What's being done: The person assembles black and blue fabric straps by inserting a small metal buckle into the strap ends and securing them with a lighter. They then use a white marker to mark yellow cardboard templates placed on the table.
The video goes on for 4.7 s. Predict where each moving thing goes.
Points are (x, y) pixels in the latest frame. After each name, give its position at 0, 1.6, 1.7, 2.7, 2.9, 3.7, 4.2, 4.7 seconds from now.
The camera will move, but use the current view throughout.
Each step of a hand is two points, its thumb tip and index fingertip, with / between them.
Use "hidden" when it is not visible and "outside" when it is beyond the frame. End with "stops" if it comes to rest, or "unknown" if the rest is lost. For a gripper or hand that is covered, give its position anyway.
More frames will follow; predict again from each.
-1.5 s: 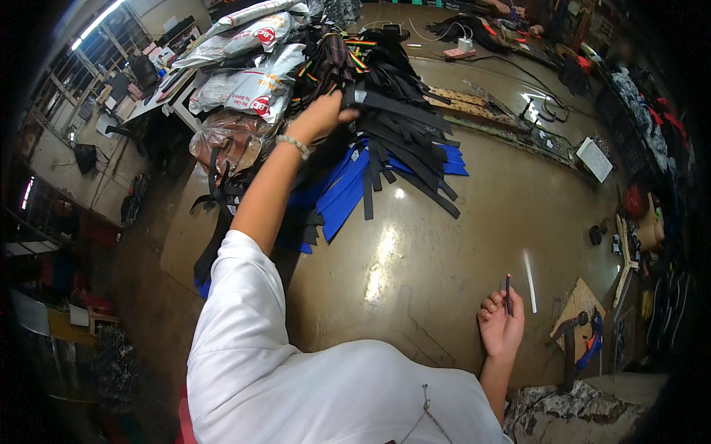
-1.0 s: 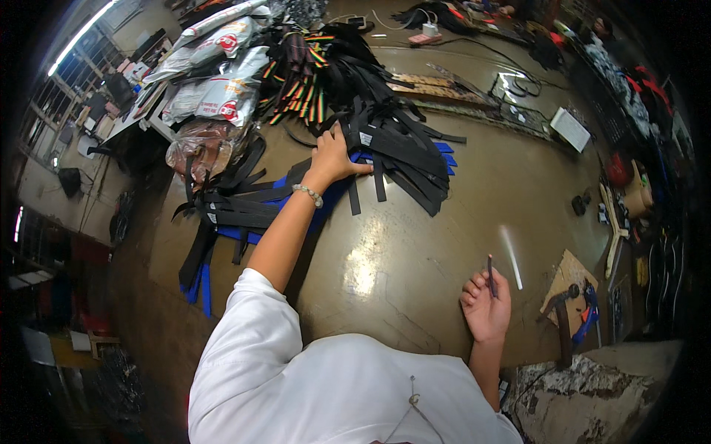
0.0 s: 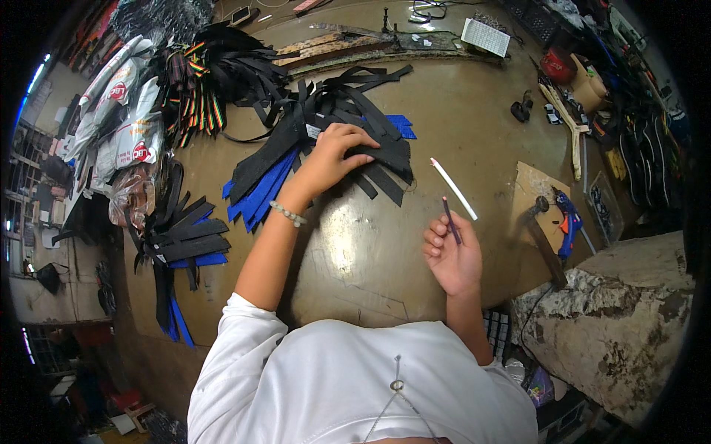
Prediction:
dark pencil: (451, 220) (452, 218) (452, 218) (550, 213) (549, 213) hidden hidden hidden
black Y-shaped strap: (313, 130) (302, 130) (299, 130) (299, 150) (307, 174) (328, 241) stops
left hand: (367, 161)/(373, 145) (299, 137)/(287, 125) (301, 137)/(286, 127) (285, 146)/(287, 137) (295, 166)/(287, 161) (305, 135)/(299, 114) (321, 118)/(296, 112) (309, 125)/(301, 115)
right hand: (454, 214)/(447, 222) (454, 211)/(448, 220) (455, 211)/(448, 220) (548, 208)/(549, 213) (545, 210)/(545, 217) unknown

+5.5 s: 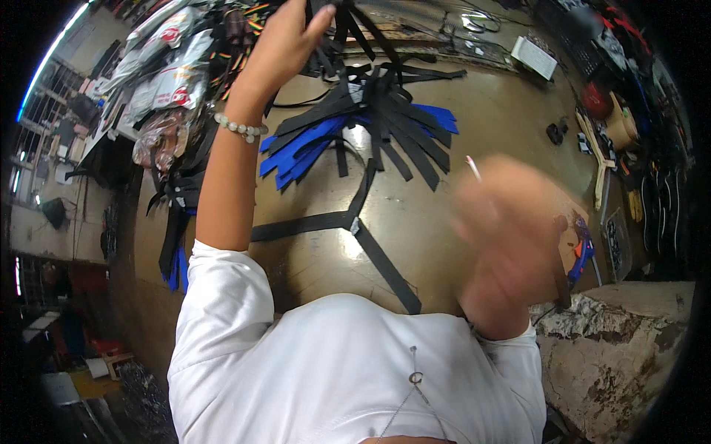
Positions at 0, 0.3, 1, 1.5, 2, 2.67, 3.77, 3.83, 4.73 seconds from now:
black Y-shaped strap: (352, 221) (352, 221) (352, 221) (352, 221) (352, 221) (352, 221) (372, 216) (373, 215) (357, 210)
black Y-shaped strap with chalk number: (331, 17) (201, 75) (294, 229) (266, 212) (266, 212) (266, 212) (363, 201) (362, 201) (358, 206)
black Y-shaped strap: (322, 11) (206, 62) (180, 198) stops
left hand: (328, 16)/(314, 2) (197, 103)/(194, 88) (294, 253)/(278, 241) (220, 333)/(190, 278) outside (242, 273)/(244, 266) (350, 229)/(343, 205) (351, 226)/(343, 205) (346, 231)/(336, 208)
right hand: (459, 317)/(464, 273) (353, 225)/(365, 209) (382, 99)/(391, 78) (319, 349)/(277, 296) outside (397, 224)/(398, 207) (383, 228)/(391, 200) (385, 231)/(393, 203) (482, 197)/(498, 187)

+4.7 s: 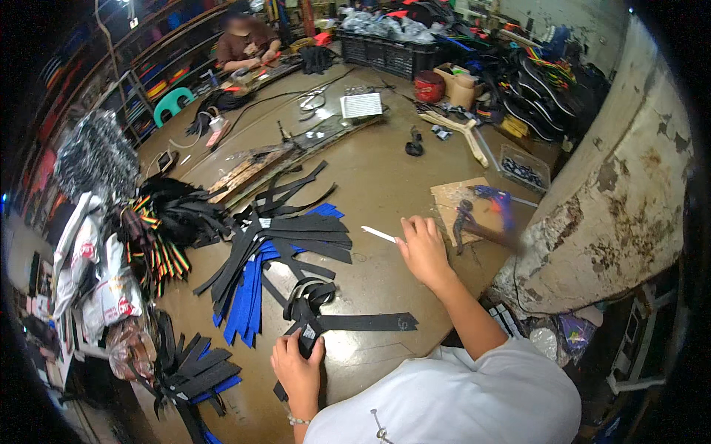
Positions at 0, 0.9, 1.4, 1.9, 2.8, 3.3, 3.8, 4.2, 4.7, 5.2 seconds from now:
white marking pencil: (386, 236) (394, 226) (398, 226) (399, 231) (397, 248) (389, 245) (395, 242) (395, 246) (400, 243) (356, 211)
left hand: (320, 344)/(300, 333) (326, 349)/(311, 334) (320, 359)/(312, 338) (334, 357)/(309, 331) outside (332, 408)/(320, 387) (358, 415)/(366, 403) (338, 407)/(352, 406) (325, 398)/(351, 406) (322, 397)/(348, 402)
right hand: (394, 244)/(400, 227) (396, 233)/(401, 225) (402, 235)/(406, 229) (403, 242)/(407, 234) (401, 286)/(409, 269) (381, 252)/(397, 245) (394, 246)/(399, 243) (394, 248)/(400, 245) (396, 228)/(391, 232) (348, 215)/(351, 220)

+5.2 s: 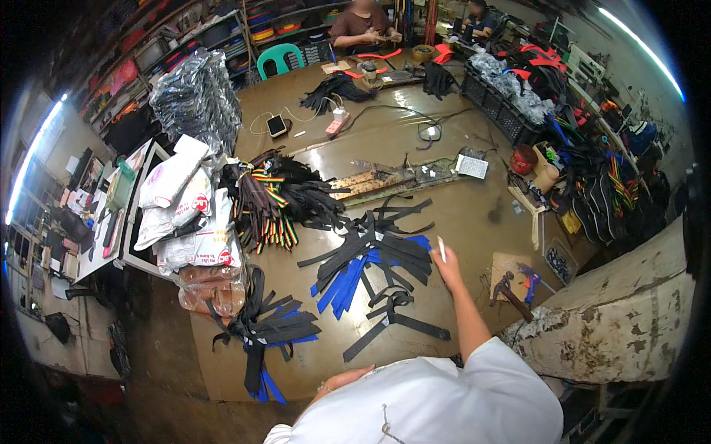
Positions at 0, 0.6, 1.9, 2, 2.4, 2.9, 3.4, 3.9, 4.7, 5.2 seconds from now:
white marking pencil: (442, 251) (455, 282) (427, 134) (450, 143) (484, 273) (489, 269) (476, 269) (475, 319) (449, 331) (434, 321)
bundle of yellow cardboard templates: hidden (408, 136) (404, 120) (425, 116) (467, 252) (465, 250) (459, 251) (458, 302) (408, 324) (390, 314)
left hand: (375, 365)/(385, 373) (373, 367)/(383, 374) (317, 383)/(318, 390) (316, 397)/(317, 402) (328, 395)/(326, 398) (321, 362)/(314, 362) (375, 346)/(362, 336) (397, 401)/(409, 382) (410, 338)/(406, 328) (400, 331)/(398, 322)
right hand: (436, 251)/(435, 254) (453, 270)/(450, 274) (417, 141)/(421, 145) (437, 149)/(439, 152) (475, 271)/(476, 272) (476, 268)/(479, 270) (465, 269)/(467, 267) (464, 316)/(464, 308) (433, 332)/(428, 328) (413, 328)/(413, 322)

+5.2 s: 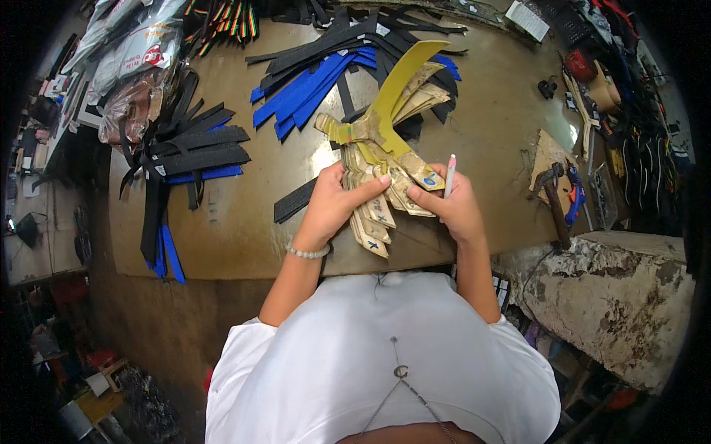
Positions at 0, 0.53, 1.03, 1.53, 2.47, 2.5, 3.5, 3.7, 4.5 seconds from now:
black Y-shaped strap with chalk number: (337, 172) (337, 172) (337, 172) (337, 172) (337, 172) (337, 172) (337, 172) (365, 159) (382, 172)
white marking pencil: (449, 183) (457, 195) (489, 217) (509, 208) (519, 201) (520, 201) (410, 203) (380, 183) (408, 206)
bundle of yellow cardboard templates: (375, 139) (376, 157) (450, 195) (470, 184) (471, 173) (471, 173) (483, 75) stops
yellow Y-shaped cardboard template: hidden hidden hidden hidden (491, 176) (492, 176) (391, 163) (369, 159) (383, 170)
left hand: (387, 181)/(385, 167) (368, 191)/(370, 175) (427, 219)/(425, 195) (468, 203)/(461, 193) (469, 201)/(463, 176) (467, 200)/(462, 173) (289, 134)/(295, 122) (347, 186)/(345, 164) (358, 196)/(359, 178)
right hand: (411, 184)/(410, 178) (426, 195)/(406, 183) (447, 215)/(451, 210) (476, 197)/(472, 192) (487, 190)/(480, 187) (485, 189)/(479, 186) (413, 187)/(423, 179) (387, 181)/(389, 165) (413, 195)/(417, 175)

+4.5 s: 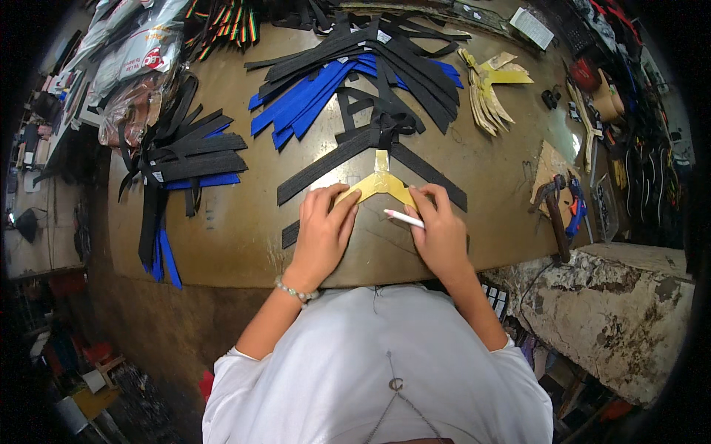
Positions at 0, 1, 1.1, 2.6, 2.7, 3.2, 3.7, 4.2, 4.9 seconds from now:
black Y-shaped strap: (379, 134) (379, 134) (379, 134) (379, 134) (379, 134) (379, 134) (386, 121) stops
white marking pencil: (407, 219) (430, 205) (441, 198) (466, 250) (463, 248) (450, 164) (427, 146) (430, 131) (371, 177)
left hand: (355, 208)/(357, 190) (380, 203)/(377, 195) (381, 197)/(379, 184) (422, 216)/(387, 164) (422, 216)/(387, 165) (420, 219)/(387, 166) (424, 220)/(390, 164) (424, 218)/(391, 163) (393, 249)/(366, 206)
right hand: (411, 207)/(417, 187) (415, 207)/(418, 192) (435, 195)/(428, 195) (446, 228)/(454, 231) (443, 230)/(453, 232) (415, 160)/(428, 165) (390, 140)/(407, 147) (392, 133)/(408, 136) (324, 167)/(333, 172)

